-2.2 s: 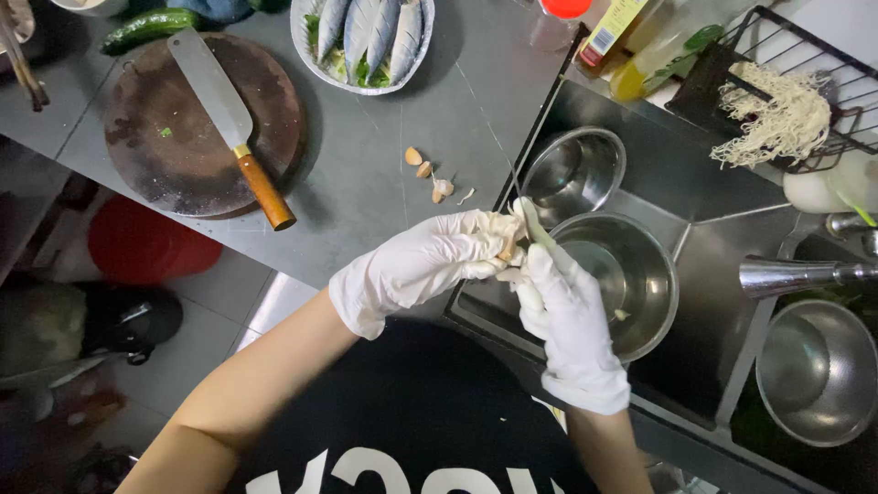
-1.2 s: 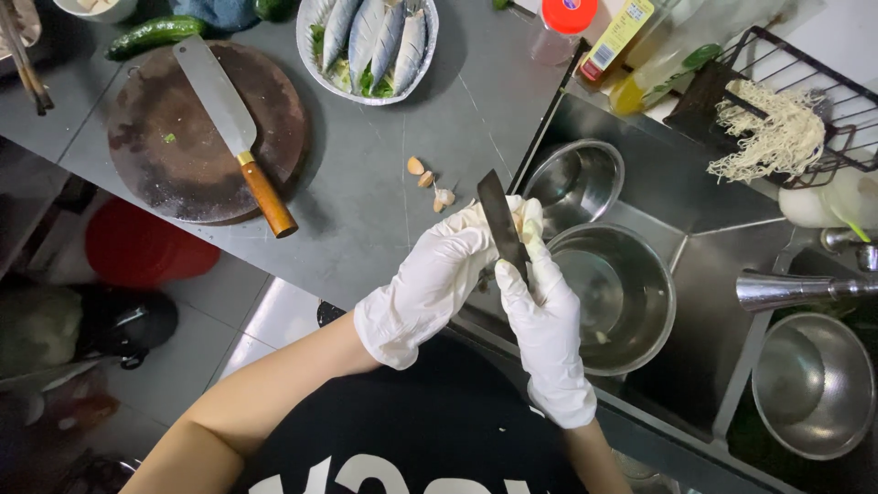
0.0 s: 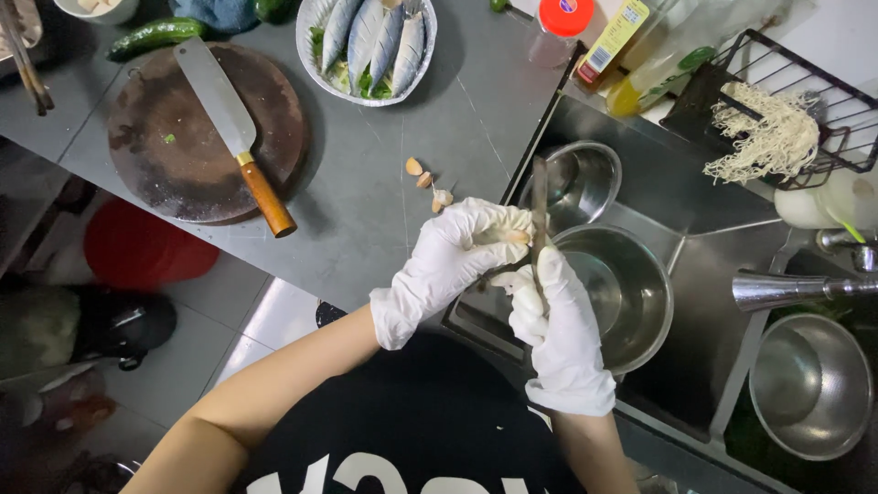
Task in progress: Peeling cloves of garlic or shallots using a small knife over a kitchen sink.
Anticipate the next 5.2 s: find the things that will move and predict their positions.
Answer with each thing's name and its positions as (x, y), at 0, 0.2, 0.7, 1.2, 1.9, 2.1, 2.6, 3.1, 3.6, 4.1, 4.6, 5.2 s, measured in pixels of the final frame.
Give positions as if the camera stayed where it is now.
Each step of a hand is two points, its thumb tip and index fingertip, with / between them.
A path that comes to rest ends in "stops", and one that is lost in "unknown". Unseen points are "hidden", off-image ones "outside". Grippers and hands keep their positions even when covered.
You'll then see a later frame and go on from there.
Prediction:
small dark-bladed knife: (539, 220) (543, 219) (547, 226) (497, 232) (542, 228) (527, 227) (582, 218) (529, 246) (502, 244) (529, 246) (556, 232) (552, 246)
garlic clove: (519, 237) (518, 236) (518, 238) (509, 219) (514, 231) (511, 230) (506, 237) (507, 227) (503, 234) (499, 243) (500, 239) (608, 260)
left hand: (516, 255)/(525, 224) (511, 251)/(529, 232) (495, 233)/(518, 220) (490, 225)/(515, 214) (493, 234)/(516, 218) (495, 234)/(517, 213) (508, 259)/(529, 222) (490, 252)/(514, 213) (494, 253)/(517, 199) (487, 257)/(507, 167) (494, 250)/(512, 184) (585, 263)/(599, 184)
right hand: (558, 253)/(513, 281) (563, 256)/(514, 289) (570, 269)/(529, 288) (505, 282)/(528, 222) (563, 266)/(501, 294) (547, 264)/(508, 247) (594, 258)/(540, 278) (534, 275)/(546, 216) (518, 297)/(520, 248) (561, 283)/(500, 268) (573, 271)/(542, 232) (535, 267)/(512, 273)

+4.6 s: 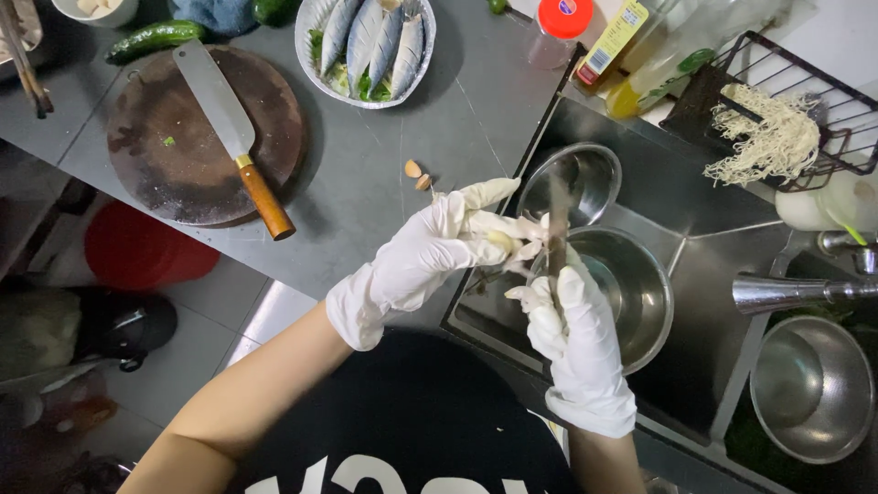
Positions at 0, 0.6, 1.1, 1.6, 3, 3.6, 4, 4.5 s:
small dark-bladed knife: (557, 233) (553, 247) (550, 255) (539, 248) (503, 229) (513, 228) (507, 213) (498, 237)
garlic clove: (501, 242) (609, 263) (596, 257) stops
pale garlic clove: (446, 200) (446, 200) (446, 200) (444, 209) (488, 231) (494, 235) (488, 229) (485, 241)
small garlic clove with papery stem: (437, 208) (437, 208) hidden hidden hidden (477, 204) (449, 210) (410, 218)
left hand: (495, 252)/(513, 186) (586, 265)/(601, 185) (433, 210)/(434, 200) (441, 195)/(441, 182) (466, 231)/(487, 218) (472, 233)/(487, 222) (438, 226)/(439, 192) (477, 238)/(501, 226)
right hand: (574, 273)/(543, 234) (537, 268)/(513, 274) (540, 279)/(515, 286) (517, 280)/(525, 262) (521, 261)/(485, 284) (535, 254)/(489, 290) (526, 250)/(484, 241) (516, 270)/(481, 256)

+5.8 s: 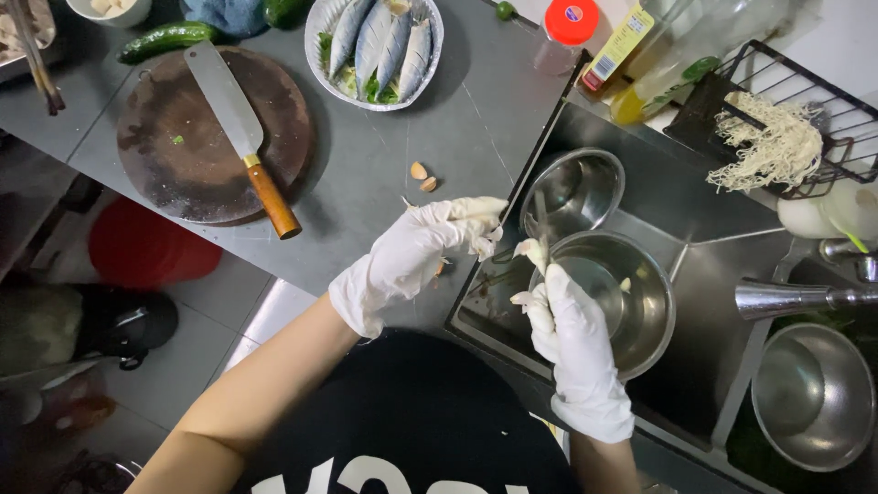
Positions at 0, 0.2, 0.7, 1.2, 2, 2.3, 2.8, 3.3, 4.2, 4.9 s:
small dark-bladed knife: (543, 233) (531, 239) (487, 253) (497, 246) (574, 230) (532, 253) (520, 235) (542, 225) (521, 247) (549, 249)
pale garlic clove: hidden hidden (503, 235) (514, 234) (511, 253) (512, 236) (514, 235) (528, 241) hidden (521, 254)
left hand: (480, 230)/(504, 214) (476, 223)/(504, 208) (473, 217)/(519, 218) (483, 222)/(518, 225) (506, 240)/(540, 231) (490, 226)/(523, 215) (498, 232)/(526, 223) (504, 245)/(519, 231) (510, 253)/(520, 245) (500, 256)/(531, 206)
right hand: (555, 273)/(527, 254) (538, 282)/(540, 244) (492, 293)/(514, 239) (499, 288)/(519, 233) (585, 265)/(525, 294) (527, 289)/(537, 237) (520, 284)/(536, 239) (551, 269)/(528, 230) (530, 293)/(535, 244) (577, 278)/(512, 320)

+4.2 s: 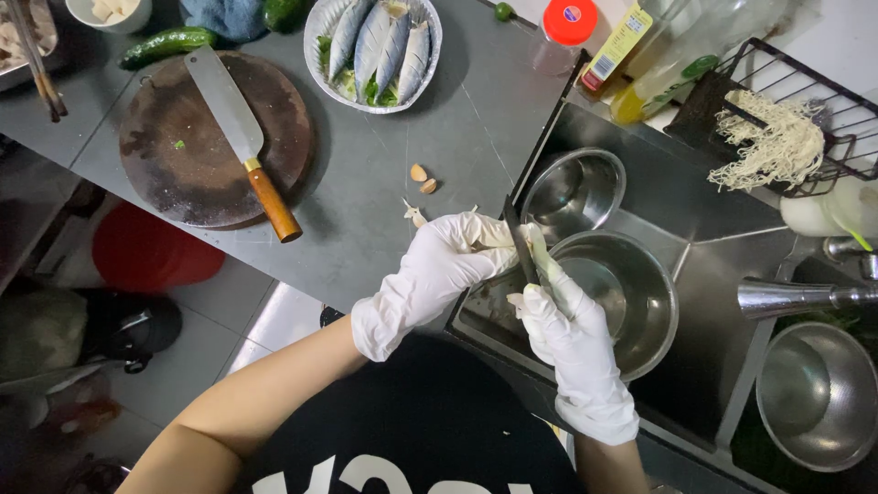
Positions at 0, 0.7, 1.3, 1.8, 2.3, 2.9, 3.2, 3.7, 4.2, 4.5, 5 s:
small dark-bladed knife: (520, 247) (549, 248) (514, 253) (529, 249) (551, 243) (514, 242) (547, 238) (556, 238) (557, 237) (578, 219) (565, 250)
left hand: (509, 253)/(519, 245) (498, 256)/(529, 206) (493, 238)/(519, 214) (487, 239)/(521, 210) (507, 260)/(537, 201) (514, 264)/(515, 224) (517, 261)/(514, 235) (510, 244)/(536, 213) (497, 229)/(520, 220) (531, 247)/(553, 233) (435, 207)/(434, 200)
right hand: (529, 293)/(534, 244) (576, 278)/(512, 320) (520, 296)/(531, 237) (549, 291)/(514, 255) (566, 283)/(528, 244) (522, 291)/(530, 237) (569, 281)/(512, 303) (572, 278)/(511, 305) (568, 278)/(560, 237) (575, 267)/(550, 274) (569, 281)/(549, 285)

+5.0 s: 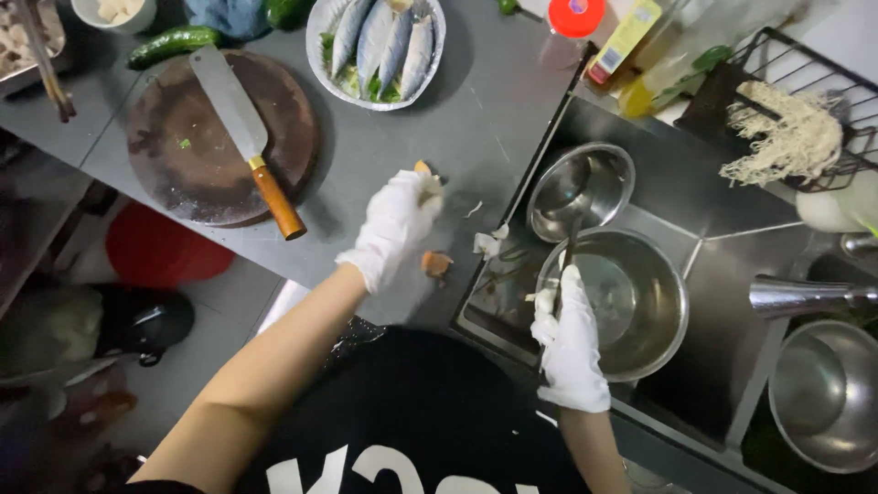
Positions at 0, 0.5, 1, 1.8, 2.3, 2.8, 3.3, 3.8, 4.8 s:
small dark-bladed knife: (571, 240) (534, 241) (492, 242) (523, 235) (544, 230) (568, 227) (568, 240) (516, 232) (551, 224)
small garlic clove with papery stem: (417, 212) (417, 215) (439, 223) (499, 246) (512, 237) (523, 255) (530, 236) (526, 236) (520, 236)
left hand: (437, 197)/(437, 189) (419, 226)/(424, 214) (477, 233)/(504, 226) (499, 232)/(502, 244) (498, 221)/(514, 224) (502, 267)/(521, 254) (505, 228)/(534, 228) (493, 225)/(531, 217) (496, 227)/(521, 226)
right hand: (574, 271)/(553, 276) (535, 262)/(520, 238) (509, 287)/(510, 242) (528, 265)/(517, 223) (570, 265)/(505, 305) (585, 269)/(534, 281) (580, 269)/(567, 219) (525, 288)/(538, 245) (578, 253)/(534, 307)

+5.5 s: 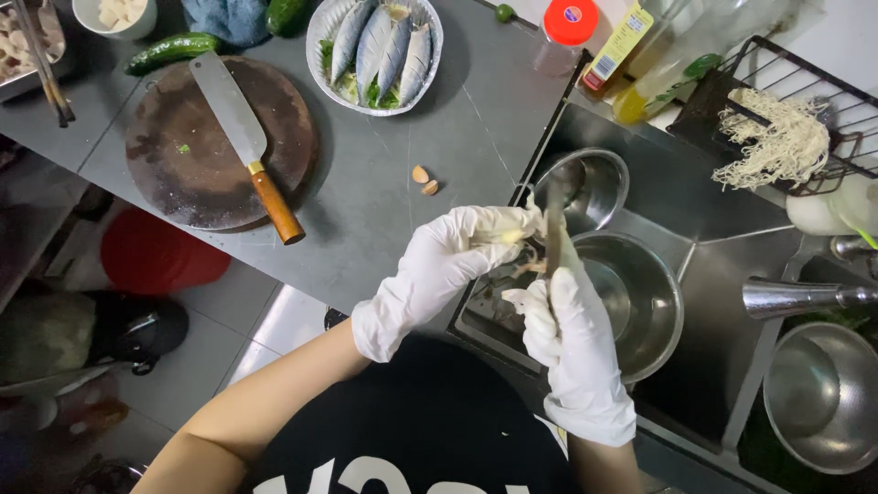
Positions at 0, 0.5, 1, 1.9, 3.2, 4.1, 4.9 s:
small dark-bladed knife: (554, 233) (536, 231) (559, 232) (579, 235) hidden (531, 242) (507, 231)
small garlic clove with papery stem: (512, 236) (519, 243) (531, 238) hidden hidden hidden hidden
orange-tan garlic clove: (420, 174) (420, 174) (420, 174) (420, 174) (433, 210) (487, 238) (494, 244)
left hand: (508, 252)/(523, 222) (513, 255)/(521, 236) (509, 250)/(533, 236) (535, 259)/(550, 257) (436, 218)/(435, 203) (480, 248)/(493, 220) (493, 258)/(489, 234)
right hand: (574, 274)/(551, 218) (554, 276)/(522, 288) (584, 270)/(510, 307) (546, 270)/(539, 269) (550, 270)/(521, 293) (545, 282)/(516, 242) (521, 264)/(496, 233)

